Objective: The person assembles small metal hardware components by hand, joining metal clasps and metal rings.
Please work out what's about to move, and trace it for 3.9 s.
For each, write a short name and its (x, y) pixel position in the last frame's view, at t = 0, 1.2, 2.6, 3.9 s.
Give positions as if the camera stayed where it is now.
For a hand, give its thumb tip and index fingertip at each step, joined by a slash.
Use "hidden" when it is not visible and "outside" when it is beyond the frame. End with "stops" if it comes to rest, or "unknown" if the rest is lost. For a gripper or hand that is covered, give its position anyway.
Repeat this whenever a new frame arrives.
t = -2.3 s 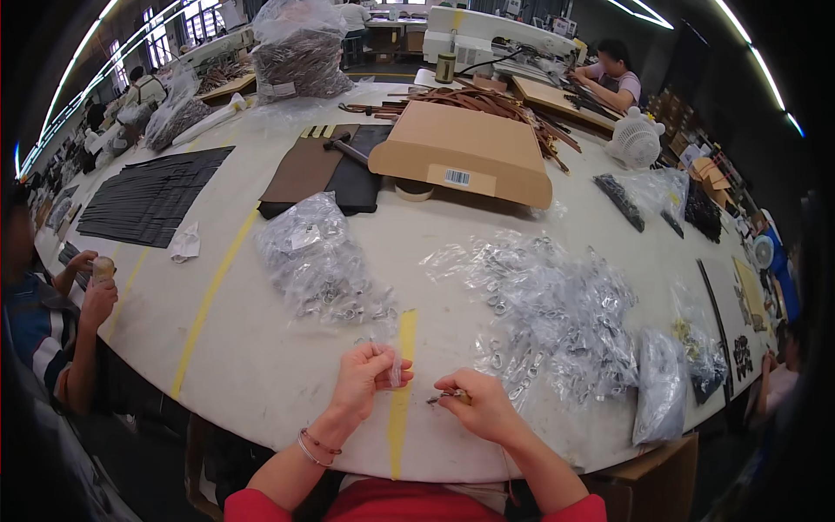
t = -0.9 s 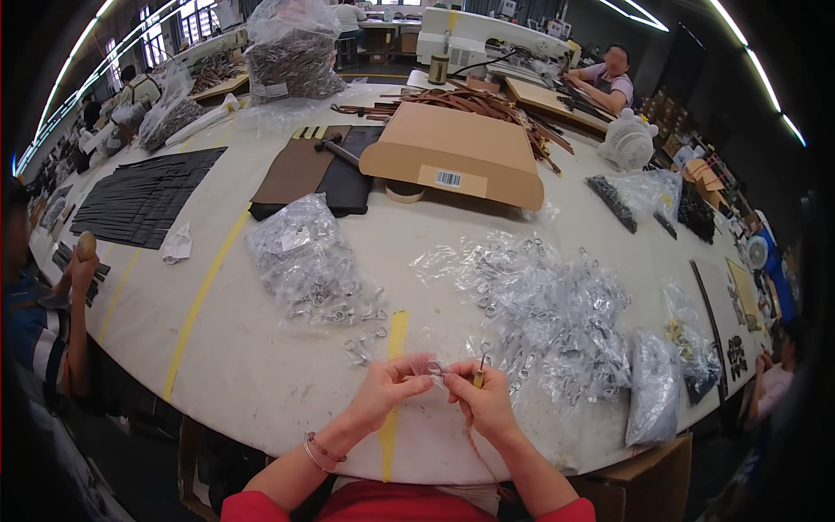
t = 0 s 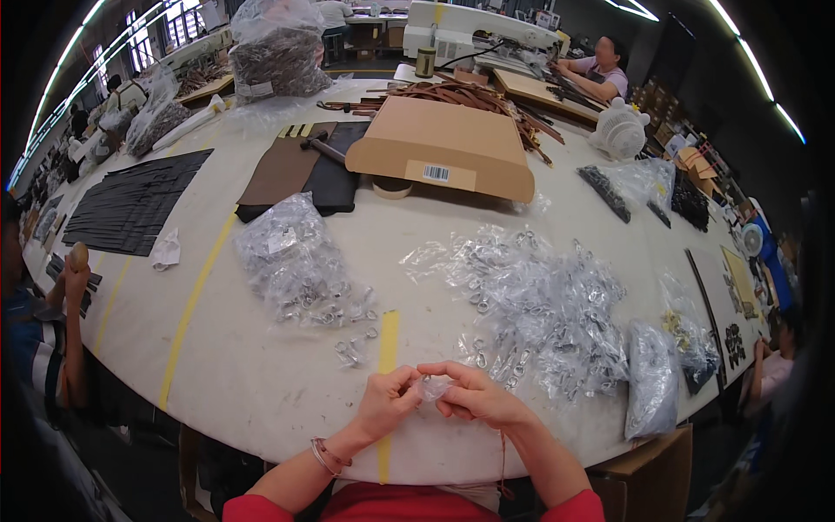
metal swivel clasp: (428, 385) (425, 392) (439, 374) (375, 337)
left hand: (422, 386)/(426, 386) (423, 383)/(425, 397) (430, 374)/(448, 379) (437, 380)/(427, 381)
right hand: (442, 389)/(421, 374) (444, 391)/(434, 378) (449, 392)/(447, 383) (458, 368)/(458, 360)

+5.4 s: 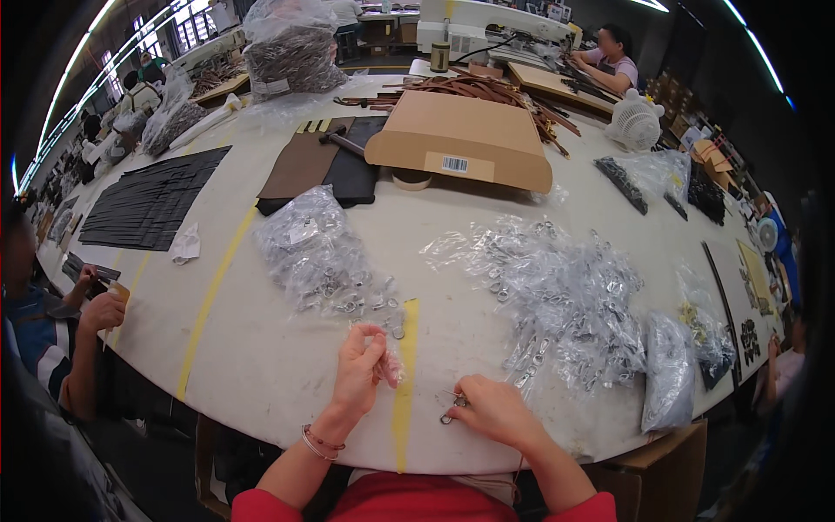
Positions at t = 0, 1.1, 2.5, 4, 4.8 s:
awl with yellow handle and cord: (461, 399) (501, 387) (461, 397) (486, 375) hidden
metal swivel clasp: (450, 412) (457, 383) (449, 368) (456, 397) (450, 383)
small clear plastic bag: (389, 361) (416, 373) (441, 363) (458, 357) (459, 383)
left hand: (380, 336)/(383, 334) (415, 349)/(426, 358) (443, 364)/(454, 365) (451, 388)/(456, 395) (454, 388)/(453, 384)
right hand: (453, 412)/(465, 395) (472, 386)/(477, 379) (463, 380)/(459, 371) (463, 374)/(461, 376) (472, 395)/(453, 368)

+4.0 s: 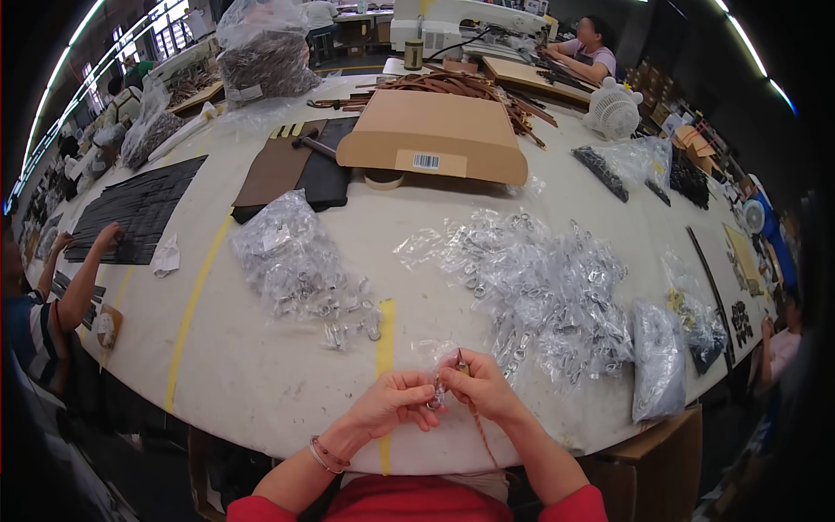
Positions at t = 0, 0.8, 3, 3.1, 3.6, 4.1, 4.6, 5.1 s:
awl with yellow handle and cord: (465, 373) hidden hidden hidden (498, 395) (459, 395) (455, 392) hidden
metal swivel clasp: (436, 397) (432, 383) (412, 339) stops
metal swivel clasp: hidden hidden (435, 410) (436, 409) (446, 393) (432, 373) (429, 369) (408, 379)
small clear plastic bag: (434, 356) (438, 382) hidden hidden hidden hidden hidden hidden
small clear plastic bag: hidden hidden (411, 372) (394, 365) (406, 371) (418, 370) (417, 356) (413, 374)
left hand: (430, 387)/(435, 394) (433, 387)/(433, 383) (407, 361)/(414, 355) (376, 350)/(380, 345) (397, 368)/(404, 362) (417, 369)/(422, 354) (423, 370)/(434, 361) (402, 366)/(413, 368)
right hand: (440, 373)/(439, 375) (451, 393)/(431, 367) (448, 366)/(452, 358) (437, 395)/(437, 378) (460, 391)/(465, 381) (450, 378)/(448, 366) (440, 380)/(440, 370) (446, 376)/(437, 359)

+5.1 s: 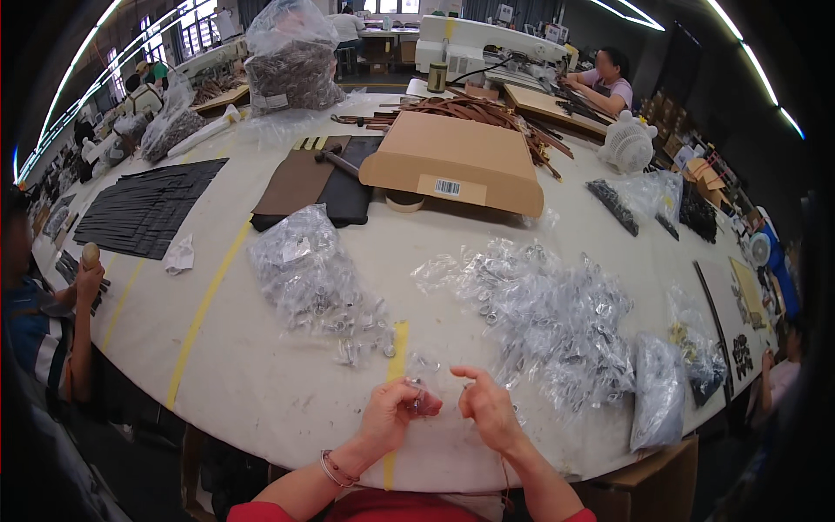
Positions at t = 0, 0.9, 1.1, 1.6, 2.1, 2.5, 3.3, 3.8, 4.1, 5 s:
awl with yellow handle and cord: hidden hidden hidden hidden hidden hidden (483, 384) (468, 392) (475, 393) hidden
metal swivel clasp: (417, 398) (435, 398) (437, 397) (437, 398) (379, 370) stops
metal swivel clasp: hidden hidden hidden hidden (494, 408) (491, 419) (442, 401) (435, 411) (446, 403) (438, 406)
small clear plastic bag: (421, 394) (437, 402) (438, 396) (439, 390) hidden hidden hidden hidden hidden hidden
small clear plastic bag: hidden hidden hidden hidden (476, 407) (482, 406) (441, 416) (438, 421) (446, 420) (439, 411)
left hand: (412, 386)/(423, 388) (430, 406)/(436, 395) (430, 404)/(437, 399) (430, 393)/(433, 399) (458, 418)/(461, 396) (466, 433)/(475, 418) (448, 410)/(457, 410) (434, 403)/(449, 403) (434, 402)/(445, 399) (435, 411)/(444, 410)
right hand: (455, 398)/(447, 381) (454, 408)/(440, 384) (453, 402)/(441, 384) (457, 401)/(457, 380) (494, 416)/(499, 394) (503, 422)/(512, 413) (461, 386)/(463, 382) (447, 400)/(448, 391) (450, 401)/(446, 398) (456, 415)/(441, 395)

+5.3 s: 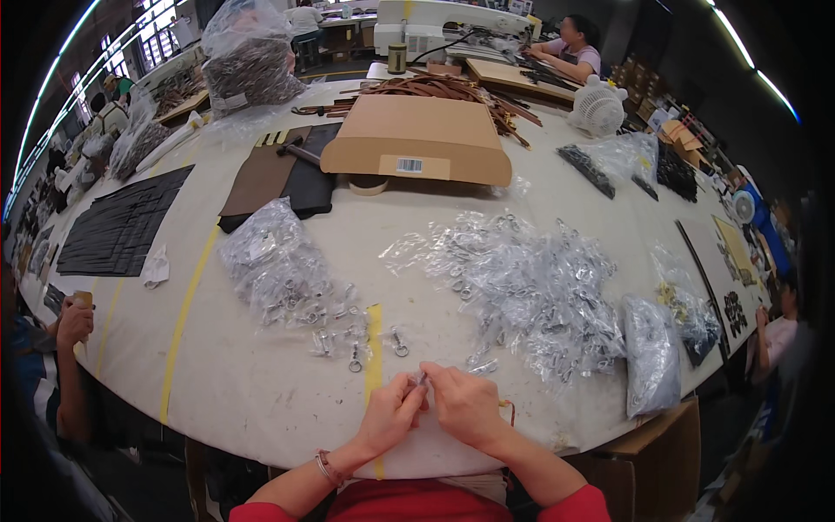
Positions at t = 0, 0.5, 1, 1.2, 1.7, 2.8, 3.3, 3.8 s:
awl with yellow handle and cord: hidden hidden hidden hidden hidden (480, 372) (483, 388) (485, 405)
metal swivel clasp: (421, 381) (423, 382) (369, 362) (371, 365) (377, 373) stops
metal swivel clasp: hidden hidden (472, 375) (490, 366) (465, 387) (451, 412) (438, 405) (439, 399)
small clear plastic bag: hidden hidden (457, 382) (466, 377) (464, 384) (450, 401) (384, 378) (407, 387)
left hand: (421, 389)/(423, 392) (418, 388)/(423, 393) (379, 368)/(370, 360) (419, 381)/(415, 367) (449, 390)/(446, 388) (450, 392)/(457, 379) (382, 362)/(388, 357) (404, 367)/(413, 371)
right hand: (435, 386)/(426, 369) (437, 389)/(425, 371) (474, 386)/(473, 364) (492, 377)/(496, 355) (481, 379)/(483, 373) (463, 378)/(454, 354) (442, 417)/(436, 401) (454, 405)/(460, 400)

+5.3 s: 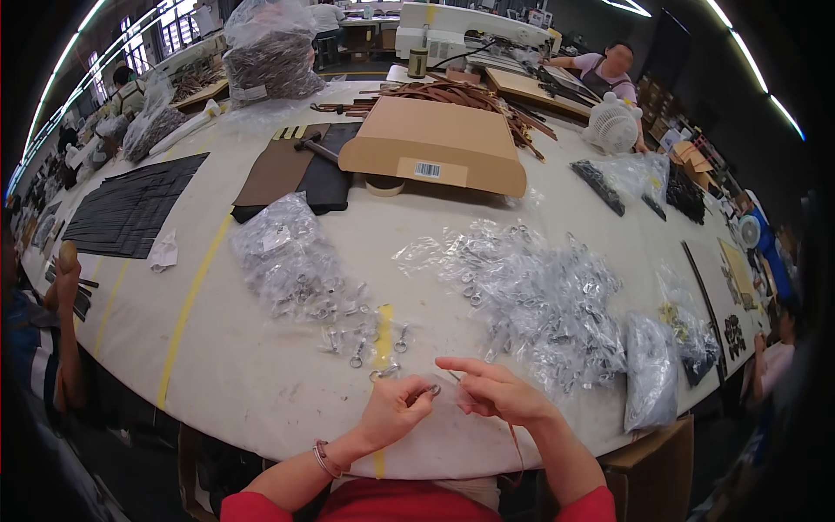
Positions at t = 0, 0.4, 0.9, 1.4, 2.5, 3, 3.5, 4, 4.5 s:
awl with yellow handle and cord: (467, 388) hidden hidden hidden (493, 377) (490, 368) (481, 361) (498, 371) (515, 380)
metal swivel clasp: (431, 390) (434, 382) (433, 381) (371, 324) hidden hidden hidden hidden hidden
metal swivel clasp: hidden hidden hidden hidden (437, 359) (451, 364) (436, 373) (419, 383) hidden
small clear plastic bag: (447, 389) (428, 386) (436, 381) hidden hidden hidden hidden hidden hidden
left hand: (430, 395)/(434, 398) (429, 391)/(436, 389) (430, 390)/(430, 390) (383, 349)/(369, 334) (433, 376)/(444, 379) (435, 385)/(441, 379) (455, 380)/(461, 332) (411, 343)/(418, 349) (462, 374)/(464, 375)
right hand: (468, 376)/(446, 362) (445, 389)/(434, 363) (449, 394)/(433, 373) (474, 339)/(471, 318) (461, 382)/(463, 374) (464, 366)/(463, 364) (464, 363)/(462, 356) (497, 376)/(489, 365) (496, 362)/(498, 363)

